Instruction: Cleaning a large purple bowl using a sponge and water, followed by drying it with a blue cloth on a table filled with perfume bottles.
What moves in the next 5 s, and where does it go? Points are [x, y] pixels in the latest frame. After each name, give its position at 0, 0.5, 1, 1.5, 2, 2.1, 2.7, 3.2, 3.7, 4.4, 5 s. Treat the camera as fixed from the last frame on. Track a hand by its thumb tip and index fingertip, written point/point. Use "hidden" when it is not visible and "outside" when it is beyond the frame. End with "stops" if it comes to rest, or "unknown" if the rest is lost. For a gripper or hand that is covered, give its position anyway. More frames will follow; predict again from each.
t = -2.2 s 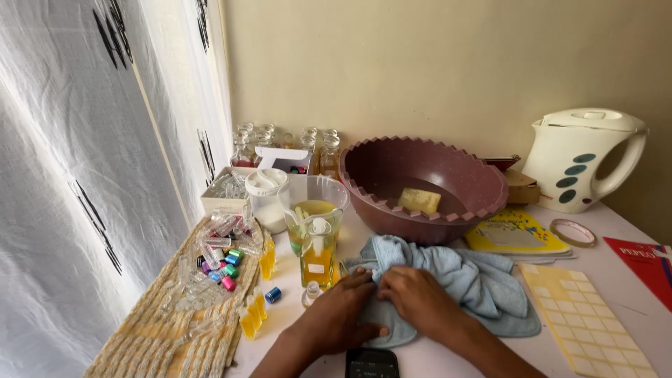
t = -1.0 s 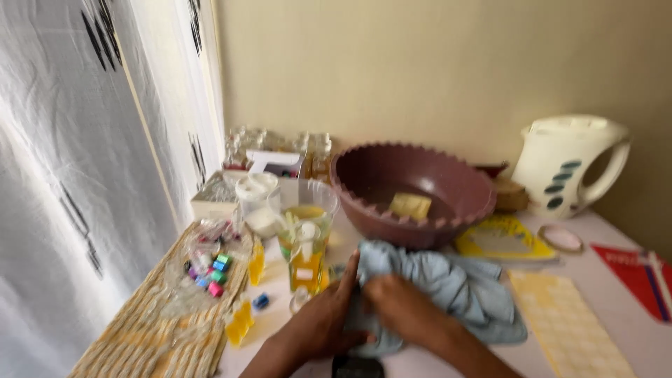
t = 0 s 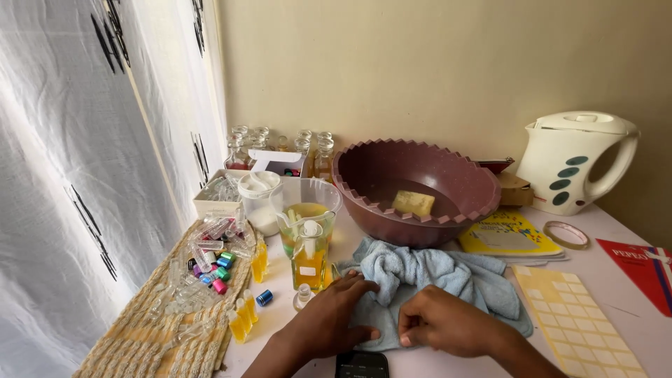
small vial of yellow perfume: [258, 269] [258, 269] [258, 269] [258, 269] [258, 269] [258, 269] [258, 269] [307, 262] [368, 274] [372, 273] [381, 273]
small clear roller-ball plug: hidden [388, 296] [387, 294] [386, 292] [398, 288] [404, 289] [404, 296] [394, 276] [373, 257] [374, 263] [384, 266]
left hand: [375, 339]/[377, 292] [393, 301]/[391, 299] [390, 296]/[389, 290] [390, 297]/[390, 289] [349, 285]/[353, 285] [303, 256]/[300, 252] [266, 272]/[251, 271] [312, 267]/[308, 257] [376, 285]/[376, 273] [368, 280]/[381, 274] [376, 280]/[386, 268]
right hand: [403, 341]/[408, 346] [395, 299]/[387, 295] [391, 298]/[385, 297] [398, 292]/[381, 286] [393, 295]/[388, 286] [401, 297]/[396, 287] [402, 300]/[397, 299] [401, 283]/[392, 270] [380, 258]/[364, 253] [376, 261]/[374, 260] [385, 265]/[386, 273]

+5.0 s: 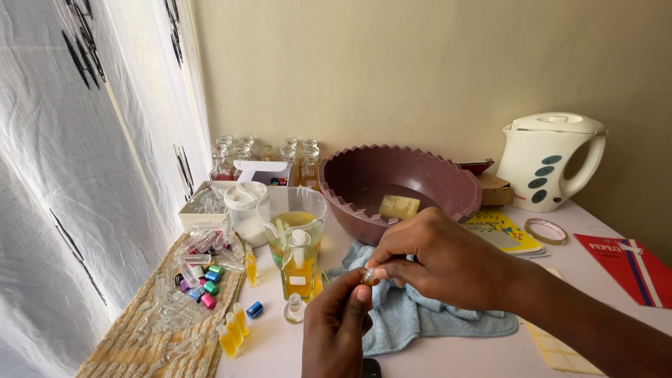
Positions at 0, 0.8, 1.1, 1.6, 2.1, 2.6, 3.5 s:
small vial of yellow perfume: [369, 279] [241, 263] [239, 288] stops
small clear roller-ball plug: [370, 273] [395, 293] [397, 307] [397, 310] [403, 281] [415, 182] hidden
left hand: [364, 287]/[374, 274] [245, 264]/[239, 267] [236, 289]/[248, 280] [240, 297]/[248, 285] [307, 278]/[318, 276] [398, 304]/[395, 288] [411, 291]/[400, 280]
right hand: [371, 272]/[372, 280] [395, 298]/[391, 295] [396, 311]/[390, 308] [396, 314]/[391, 312] [398, 283]/[404, 288] [412, 187]/[410, 183] [413, 227]/[404, 234]

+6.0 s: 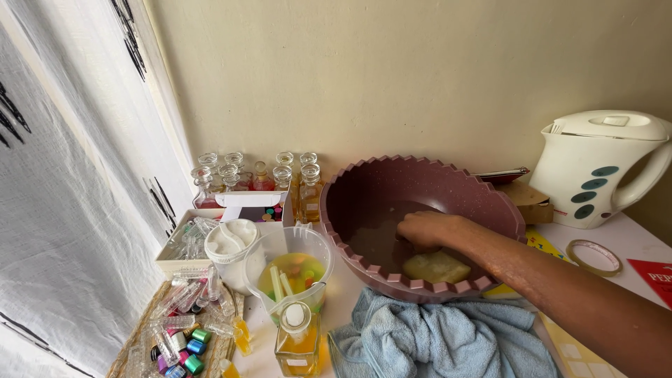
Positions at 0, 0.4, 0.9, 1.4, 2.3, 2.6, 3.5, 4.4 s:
yellow and green sponge: [436, 268] [436, 268] [436, 268] [436, 268] [436, 268] [411, 261] [401, 195] [407, 196]
small clear roller-ball plug: hidden hidden hidden [398, 223] [393, 204] hidden hidden hidden
right hand: [414, 246]/[412, 245] [417, 246]/[415, 244] [427, 245]/[429, 237] [396, 228]/[386, 225] [396, 205]/[390, 203] [423, 272]/[385, 261] [407, 163]/[390, 174] [402, 194]/[398, 185]

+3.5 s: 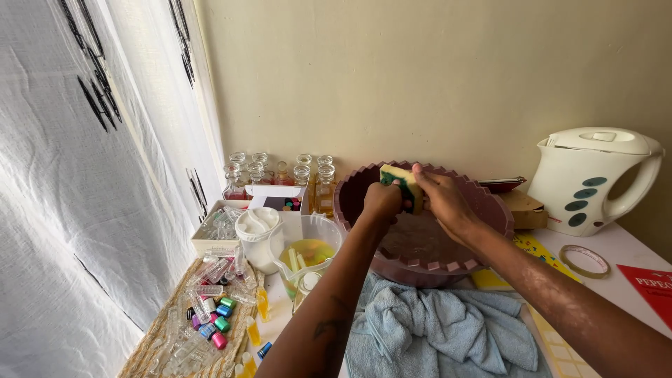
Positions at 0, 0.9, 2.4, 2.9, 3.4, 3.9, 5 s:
yellow and green sponge: [402, 187] [410, 187] [460, 203] [456, 208] [448, 223] [430, 227] [424, 210]
left hand: [399, 182]/[400, 199] [405, 187]/[407, 197] [448, 241]/[436, 218] [399, 274]/[399, 250] [415, 255]/[421, 234] [412, 218]/[412, 212] [410, 192]/[405, 190]
right hand: [410, 165]/[396, 175] [406, 192]/[402, 185] [458, 200]/[454, 188] [455, 207]/[452, 198] [443, 232]/[433, 222] [429, 226]/[420, 219] [421, 203]/[414, 189]

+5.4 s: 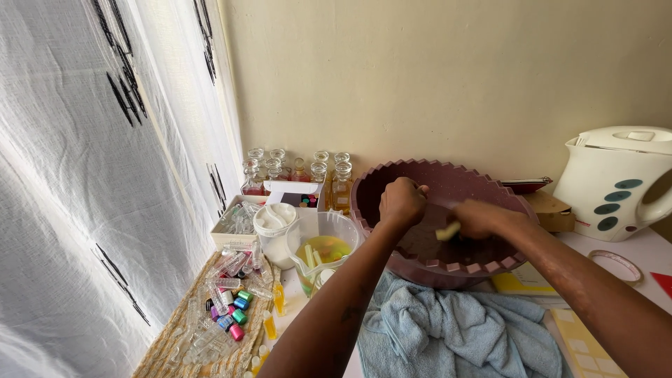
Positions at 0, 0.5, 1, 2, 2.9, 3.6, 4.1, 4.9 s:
yellow and green sponge: [454, 231] [443, 199] [444, 186] [447, 192] [448, 248] [433, 178] [445, 176] [453, 174]
left hand: [423, 188]/[424, 198] [434, 191]/[427, 203] [438, 193]/[437, 200] [426, 202]/[430, 198] [417, 211]/[419, 216] [423, 179]/[422, 186] [433, 189]/[433, 187] [443, 181]/[442, 182]
right hand: [462, 235]/[452, 228] [439, 194]/[430, 183] [446, 196]/[431, 175] [448, 198]/[437, 178] [448, 275]/[449, 262] [437, 185]/[424, 188] [444, 178]/[434, 180] [456, 172]/[454, 167]

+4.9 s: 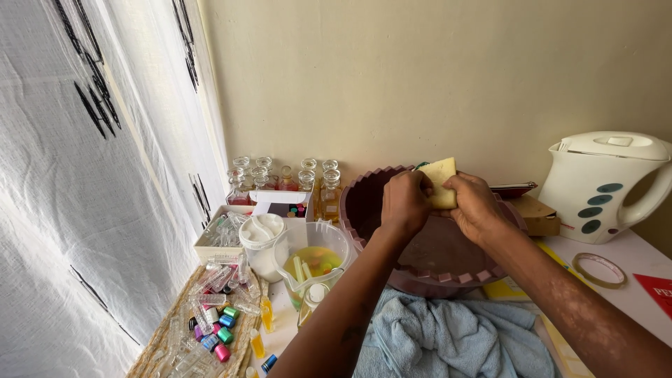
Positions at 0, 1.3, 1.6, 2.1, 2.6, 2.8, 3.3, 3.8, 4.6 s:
yellow and green sponge: [439, 184] [454, 244] [432, 233] [436, 198] [435, 198] [436, 196] [432, 189] [432, 229] [425, 199]
left hand: [429, 191]/[428, 192] [420, 211]/[415, 220] [417, 206]/[408, 216] [429, 195]/[422, 199] [428, 198]/[427, 199] [430, 199]/[429, 203] [427, 191]/[432, 190] [395, 206]/[402, 213] [415, 190]/[418, 188]
right hand: [441, 182]/[439, 177] [431, 247]/[426, 236] [425, 213]/[420, 216] [431, 178]/[428, 176] [431, 179]/[429, 174] [429, 178]/[425, 173] [429, 174]/[428, 170] [432, 229]/[428, 225] [432, 177]/[424, 173]

